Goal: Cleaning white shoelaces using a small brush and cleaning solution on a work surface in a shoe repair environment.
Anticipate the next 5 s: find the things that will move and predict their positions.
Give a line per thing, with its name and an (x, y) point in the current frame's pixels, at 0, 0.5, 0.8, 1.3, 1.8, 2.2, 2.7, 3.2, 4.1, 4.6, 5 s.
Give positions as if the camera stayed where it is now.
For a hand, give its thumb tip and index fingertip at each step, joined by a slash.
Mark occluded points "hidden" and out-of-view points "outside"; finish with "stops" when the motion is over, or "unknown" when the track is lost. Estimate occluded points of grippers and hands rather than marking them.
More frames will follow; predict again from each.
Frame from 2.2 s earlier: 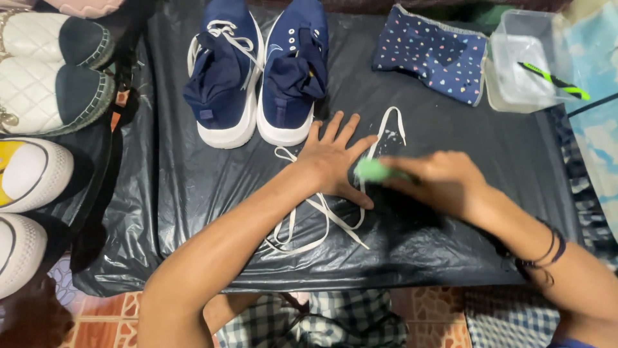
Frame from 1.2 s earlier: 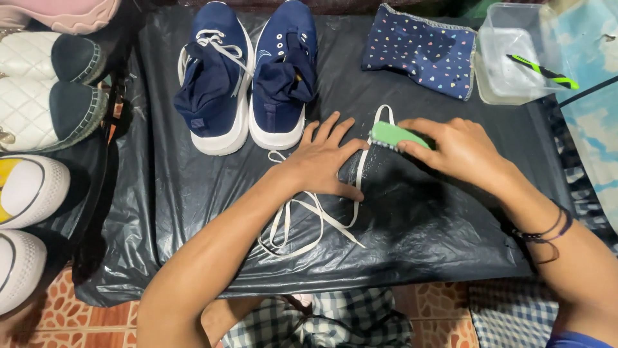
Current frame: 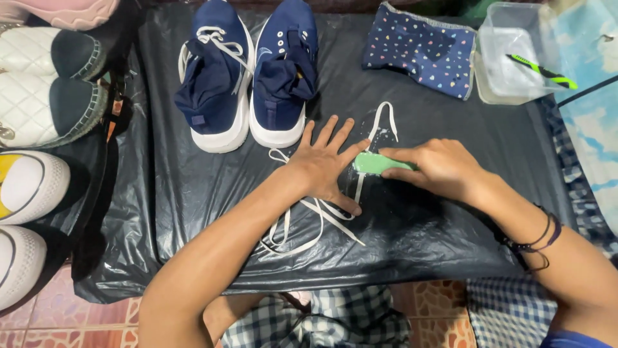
small green scrub brush: (380, 164) (377, 166) (376, 170) (381, 164) (372, 187) (380, 165) (376, 167) (371, 190) (371, 186) (384, 162) (380, 181)
left hand: (360, 219)/(367, 141) (367, 187)/(366, 141) (364, 206)/(374, 142) (364, 212)/(371, 141) (362, 216)/(368, 138) stops
right hand: (389, 175)/(385, 160) (383, 174)/(380, 163) (386, 178)/(376, 162) (393, 173)/(382, 151) (383, 197)/(374, 174) (387, 177)/(385, 158) (386, 181)/(378, 159) (382, 201)/(370, 186) (384, 197)/(372, 182) (395, 176)/(384, 160) (391, 193)/(375, 179)

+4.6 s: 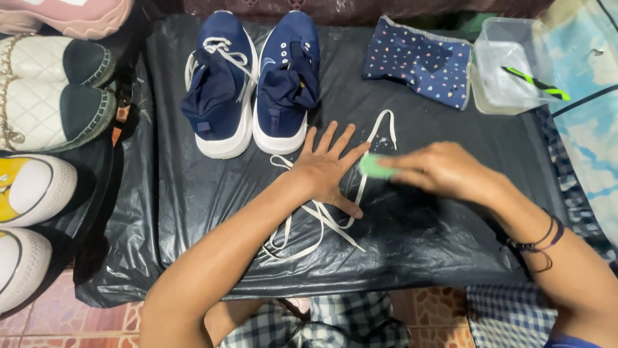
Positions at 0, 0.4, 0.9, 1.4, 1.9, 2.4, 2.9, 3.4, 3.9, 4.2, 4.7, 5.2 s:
small green scrub brush: (383, 168) (379, 187) (386, 172) (381, 167) (372, 188) (379, 168) (378, 177) (372, 189) (372, 193) (368, 190) (374, 190) (379, 168)
left hand: (362, 224)/(366, 143) (363, 223)/(366, 142) (364, 223)/(366, 143) (361, 222)/(364, 142) (362, 222)/(367, 142) (365, 224)/(367, 143) (367, 193)/(369, 146) (364, 214)/(376, 146) (362, 218)/(373, 146) stops
right hand: (394, 182)/(383, 167) (390, 199)/(374, 185) (396, 187)/(381, 170) (396, 183)/(381, 167) (383, 200)/(372, 190) (391, 181)/(390, 179) (385, 187)/(384, 190) (383, 201)/(363, 189) (382, 204)/(367, 193) (381, 206)/(376, 199) (389, 202)/(383, 193) (391, 183)/(376, 169)

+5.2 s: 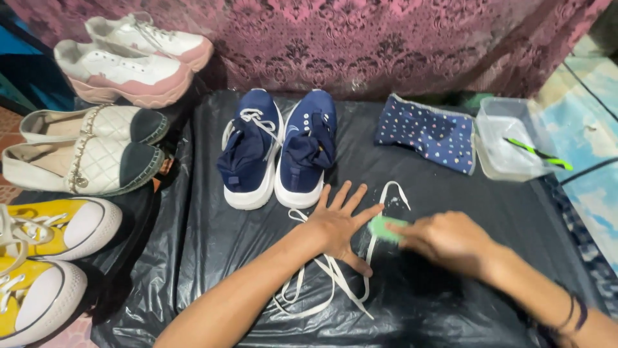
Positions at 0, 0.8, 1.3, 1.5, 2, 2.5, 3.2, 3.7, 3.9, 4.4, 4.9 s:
small green scrub brush: (391, 229) (391, 228) (381, 248) (384, 242) (393, 221) (394, 246) (402, 212) (395, 238) (398, 235) (401, 220) (401, 223)
left hand: (370, 279)/(382, 204) (369, 280)/(382, 205) (367, 283)/(382, 205) (367, 283)/(382, 205) (371, 285)/(379, 204) (377, 267)/(379, 205) (377, 273)/(377, 199) (377, 260)/(382, 207) (375, 263)/(379, 197) (375, 255)/(371, 212) (378, 254)/(374, 207)
right hand: (403, 244)/(388, 229) (402, 244)/(389, 227) (397, 262)/(389, 250) (404, 253)/(390, 244) (406, 228)/(395, 224) (402, 257)/(394, 238) (410, 225)/(404, 207) (404, 247)/(385, 229) (409, 243)/(387, 221) (408, 230)/(399, 211) (407, 232)/(400, 215)

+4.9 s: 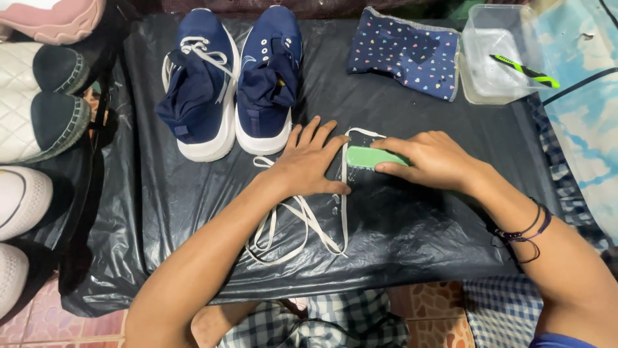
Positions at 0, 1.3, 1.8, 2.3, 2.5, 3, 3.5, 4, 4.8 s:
small green scrub brush: (374, 159) (360, 182) (365, 187) (367, 189) (368, 177) (368, 182) (366, 178) (366, 168) (365, 179)
left hand: (351, 193)/(346, 143) (354, 215)/(345, 134) (352, 220)/(345, 135) stops
right hand: (380, 167)/(374, 150) (376, 190)/(362, 170) (377, 197)/(361, 179) (375, 199)/(365, 184) (381, 186)/(369, 164) (379, 194)/(367, 172) (375, 191)/(366, 170) (374, 180)/(367, 161) (374, 191)/(354, 171)

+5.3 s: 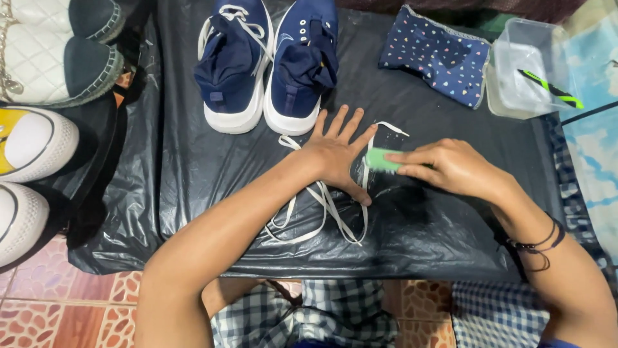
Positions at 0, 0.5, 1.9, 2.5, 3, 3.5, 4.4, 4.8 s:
small green scrub brush: (391, 161) (392, 151) (384, 183) (385, 183) (394, 143) (383, 182) (385, 171) (387, 172)
right hand: (401, 176)/(390, 167) (398, 166)/(392, 156) (394, 197)/(383, 188) (397, 200)/(386, 187) (404, 159)/(391, 145) (391, 199)/(379, 185) (403, 187)/(398, 177) (399, 191)/(389, 180)

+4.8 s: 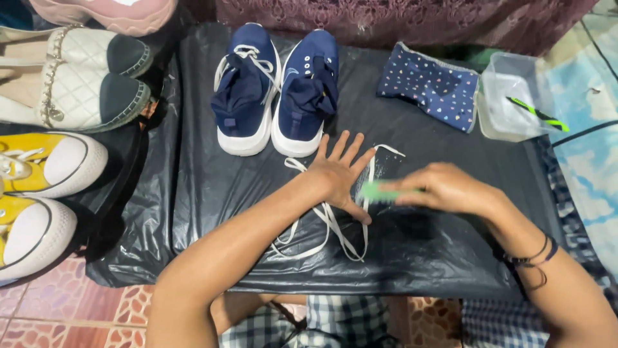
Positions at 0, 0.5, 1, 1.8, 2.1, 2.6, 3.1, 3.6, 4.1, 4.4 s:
small green scrub brush: (386, 191) (384, 185) (380, 191) (389, 174) (380, 197) (390, 204) (401, 184) (396, 174) (395, 178) (392, 183)
left hand: (371, 227)/(372, 150) (375, 208)/(378, 157) (373, 219)/(385, 160) (375, 220)/(377, 163) (373, 222)/(378, 158) (372, 230)/(377, 155) (375, 214)/(379, 154) (371, 213)/(375, 162) (373, 219)/(376, 164) (368, 228)/(378, 163)
right hand: (397, 210)/(389, 200) (391, 201)/(377, 188) (393, 198)/(377, 193) (398, 182)/(385, 172) (391, 209)/(375, 198) (401, 215)/(386, 202) (411, 195)/(390, 180) (405, 186)/(391, 174) (402, 186)/(390, 176) (400, 195)/(386, 178)

